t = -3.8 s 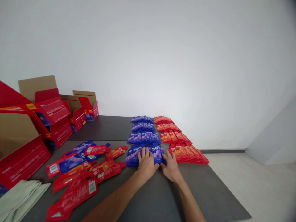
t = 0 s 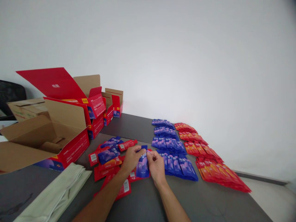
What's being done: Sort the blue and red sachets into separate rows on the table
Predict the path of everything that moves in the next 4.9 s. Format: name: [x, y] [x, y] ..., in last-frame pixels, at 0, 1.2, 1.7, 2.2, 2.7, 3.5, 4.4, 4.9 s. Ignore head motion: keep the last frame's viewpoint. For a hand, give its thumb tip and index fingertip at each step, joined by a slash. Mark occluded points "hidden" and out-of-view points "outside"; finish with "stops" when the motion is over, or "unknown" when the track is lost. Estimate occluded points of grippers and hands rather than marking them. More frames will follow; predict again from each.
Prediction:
blue sachet: [143, 164] [170, 157] [178, 163] [178, 165] [176, 163] [174, 165] stops
blue sachet: [109, 155] [109, 155] [109, 155] [109, 155] [109, 155] [109, 155] [113, 151] [126, 150]
left hand: [145, 149]/[141, 154] [173, 173]/[173, 156] [180, 180]/[175, 158] [180, 178]/[176, 162] [174, 176]/[171, 158] [130, 158]/[130, 154] [109, 154]/[110, 149] [124, 151]/[124, 150]
right hand: [148, 153]/[147, 157] [175, 173]/[174, 157] [186, 177]/[185, 162] [185, 177]/[184, 163] [181, 169]/[181, 157] [138, 161]/[137, 152] [123, 161]/[121, 152] [131, 157]/[129, 152]

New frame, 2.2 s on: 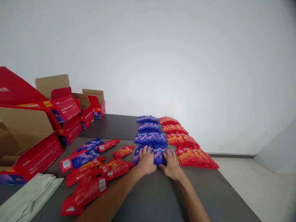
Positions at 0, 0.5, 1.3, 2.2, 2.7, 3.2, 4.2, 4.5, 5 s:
blue sachet: [85, 158] [85, 158] [85, 158] [90, 153] [103, 149] [122, 146] [127, 153] [129, 150] [141, 150]
left hand: [156, 167]/[154, 154] [150, 166]/[148, 150] [107, 157]/[108, 153] [82, 157]/[84, 152] [98, 151]/[98, 150] [120, 157]/[119, 148] [122, 150]/[121, 156] [125, 152]/[124, 149] [139, 161]/[141, 150]
right hand: [162, 165]/[162, 153] [157, 159]/[157, 148] [114, 159]/[114, 150] [98, 162]/[96, 153] [104, 156]/[104, 151] [121, 156]/[123, 154] [127, 157]/[131, 162] [130, 154]/[133, 153] [141, 163]/[145, 147]

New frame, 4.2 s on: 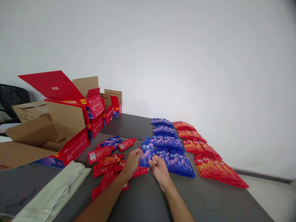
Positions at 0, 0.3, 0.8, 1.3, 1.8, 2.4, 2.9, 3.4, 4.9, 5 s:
blue sachet: [147, 154] [148, 152] [160, 154] [168, 156] [168, 159] [168, 160] stops
left hand: [143, 151]/[142, 157] [147, 153]/[145, 150] [160, 165]/[162, 154] [169, 169]/[168, 154] [169, 168]/[169, 158] [167, 169]/[167, 159] [167, 169]/[166, 159] [162, 166]/[162, 156] [108, 144]/[109, 141] [109, 145]/[109, 141]
right hand: [149, 159]/[152, 165] [151, 157]/[153, 155] [162, 167]/[165, 151] [174, 167]/[175, 157] [176, 168]/[174, 159] [175, 170]/[171, 163] [175, 171]/[171, 162] [168, 165]/[164, 158] [123, 151]/[120, 148] unknown

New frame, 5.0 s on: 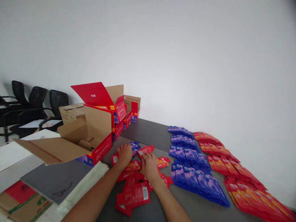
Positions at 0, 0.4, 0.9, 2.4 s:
blue sachet: [132, 146] [139, 145] [157, 152] [157, 177]
left hand: [130, 150]/[129, 146] [134, 146]/[138, 144] [156, 154]/[155, 153] [159, 159]/[156, 164]

